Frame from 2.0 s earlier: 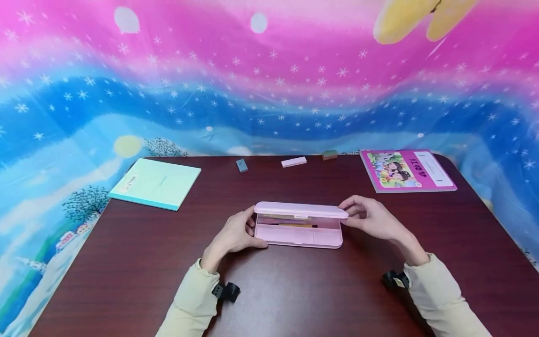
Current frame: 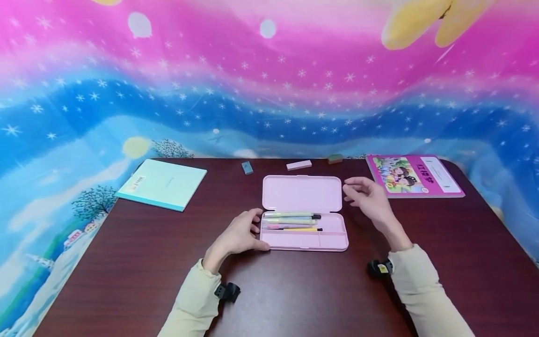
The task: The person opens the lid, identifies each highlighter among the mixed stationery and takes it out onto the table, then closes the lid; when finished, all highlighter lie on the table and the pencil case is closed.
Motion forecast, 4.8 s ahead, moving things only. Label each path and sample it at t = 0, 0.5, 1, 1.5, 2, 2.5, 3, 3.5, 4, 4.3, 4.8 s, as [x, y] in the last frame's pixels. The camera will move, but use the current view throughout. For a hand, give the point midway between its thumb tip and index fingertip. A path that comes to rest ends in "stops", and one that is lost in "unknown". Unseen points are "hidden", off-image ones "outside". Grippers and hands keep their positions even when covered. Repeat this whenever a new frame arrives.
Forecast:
pale green highlighter: [288, 217] [288, 217] [288, 217] [290, 218] [294, 216] [307, 202] [332, 200] [362, 201] [372, 205] [367, 209] [368, 211]
right hand: [339, 185] [313, 201] [306, 222] [307, 223] [309, 213] [324, 199] [350, 198] [380, 198] [393, 197] [385, 202] [387, 210]

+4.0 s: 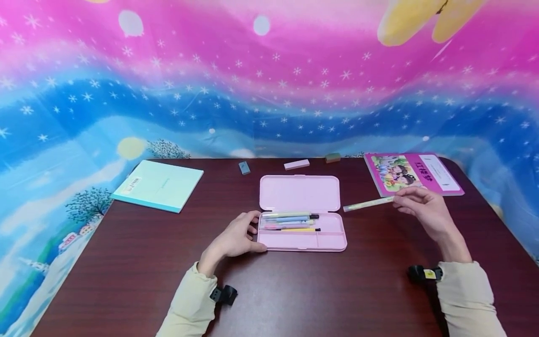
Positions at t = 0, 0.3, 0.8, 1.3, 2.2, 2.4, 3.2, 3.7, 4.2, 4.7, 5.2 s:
pale green highlighter: [370, 204] [364, 208] [366, 211] [367, 214] stops
right hand: [391, 196] [383, 201] [385, 209] [385, 215] [384, 205] [370, 192] [305, 202] [302, 213] [303, 218] [304, 218] [304, 209]

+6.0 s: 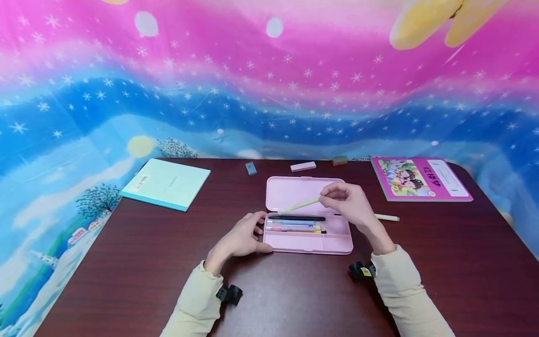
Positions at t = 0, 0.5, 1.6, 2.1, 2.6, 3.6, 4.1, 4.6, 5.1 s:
pale yellow-green highlighter: [302, 205] [316, 201] [370, 208] [374, 216] [375, 221] stops
right hand: [317, 197] [333, 195] [389, 204] [394, 212] [395, 221] [393, 220] [385, 208] [339, 208] [313, 211]

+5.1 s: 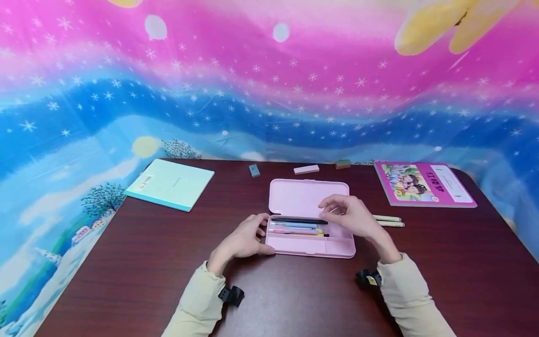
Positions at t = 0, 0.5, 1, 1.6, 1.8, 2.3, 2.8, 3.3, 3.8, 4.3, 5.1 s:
pink highlighter: [295, 230] [295, 230] [295, 230] [295, 230] [295, 230] [299, 223] [314, 208] [339, 202] [366, 208] [381, 220] [381, 230]
right hand: [316, 213] [308, 228] [310, 235] [311, 234] [311, 231] [314, 219] [330, 204] [359, 199] [384, 205] [403, 217] [400, 231]

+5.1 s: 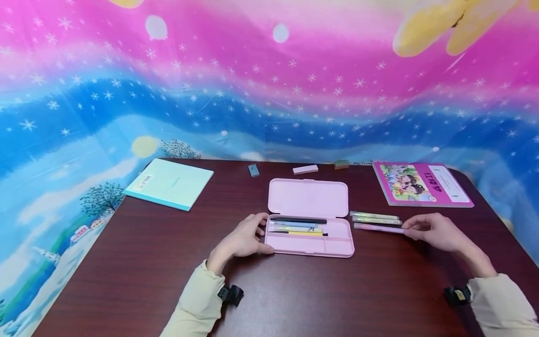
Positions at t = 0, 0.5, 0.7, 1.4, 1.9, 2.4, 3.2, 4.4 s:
right hand: [398, 231] [396, 232] [396, 231] [380, 211] [334, 218] [315, 226] [318, 236] [318, 228]

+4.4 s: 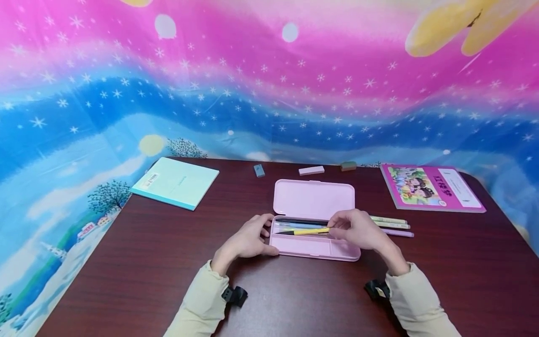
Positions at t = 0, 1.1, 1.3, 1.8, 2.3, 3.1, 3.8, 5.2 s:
yellow pen with black ends: [307, 231] [323, 212] [337, 208] [368, 215] [394, 229] [393, 237] stops
right hand: [324, 231] [349, 205] [362, 204] [394, 212] [420, 228] [413, 240] [419, 220] [318, 224]

